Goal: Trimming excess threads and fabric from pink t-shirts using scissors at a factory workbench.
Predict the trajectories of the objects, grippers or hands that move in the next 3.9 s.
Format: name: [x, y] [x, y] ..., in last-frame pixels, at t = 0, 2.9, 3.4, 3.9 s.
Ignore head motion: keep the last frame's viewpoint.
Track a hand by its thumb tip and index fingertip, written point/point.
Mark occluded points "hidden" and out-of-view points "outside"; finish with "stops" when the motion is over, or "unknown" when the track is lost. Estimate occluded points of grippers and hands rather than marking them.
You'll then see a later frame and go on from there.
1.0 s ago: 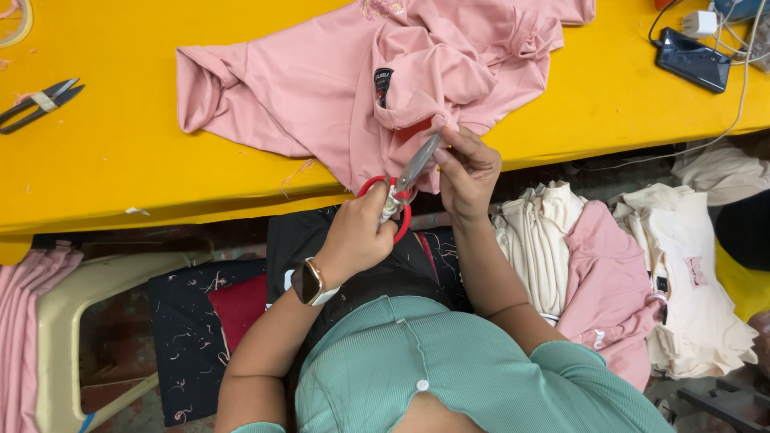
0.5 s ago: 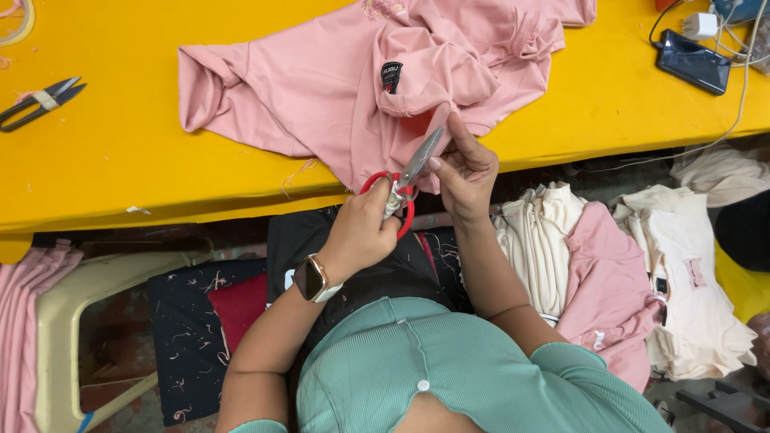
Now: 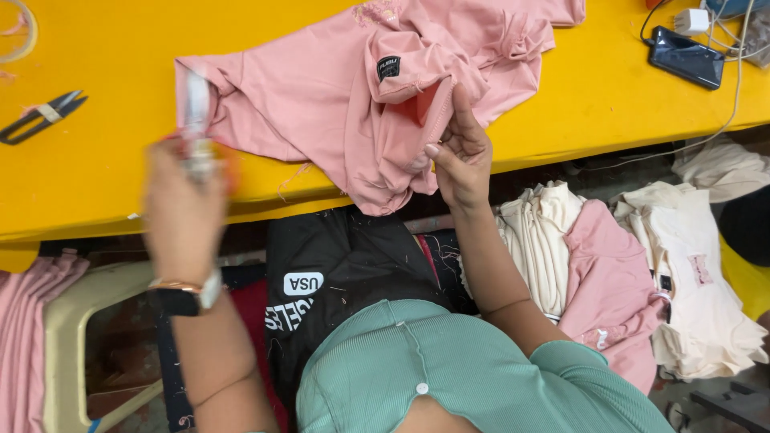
red-handled scissors: [199, 147] [88, 144] stops
pink t-shirt with black label: [367, 96] hidden [193, 92] [61, 222]

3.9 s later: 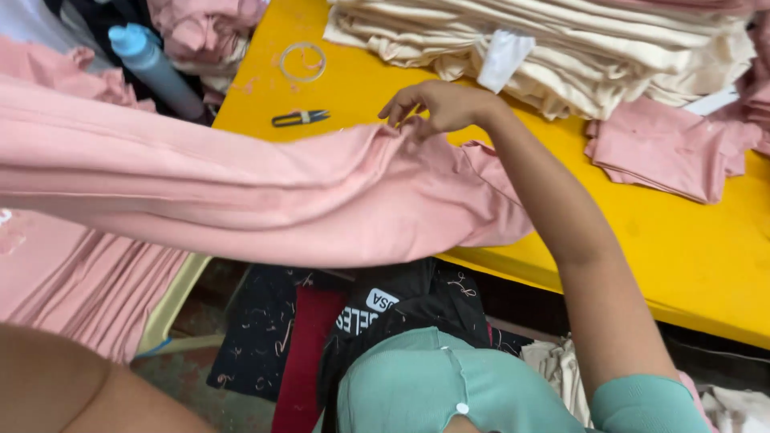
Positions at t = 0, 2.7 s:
pink t-shirt with black label: [289, 192] [513, 297]
right hand: [414, 141]/[400, 126] outside

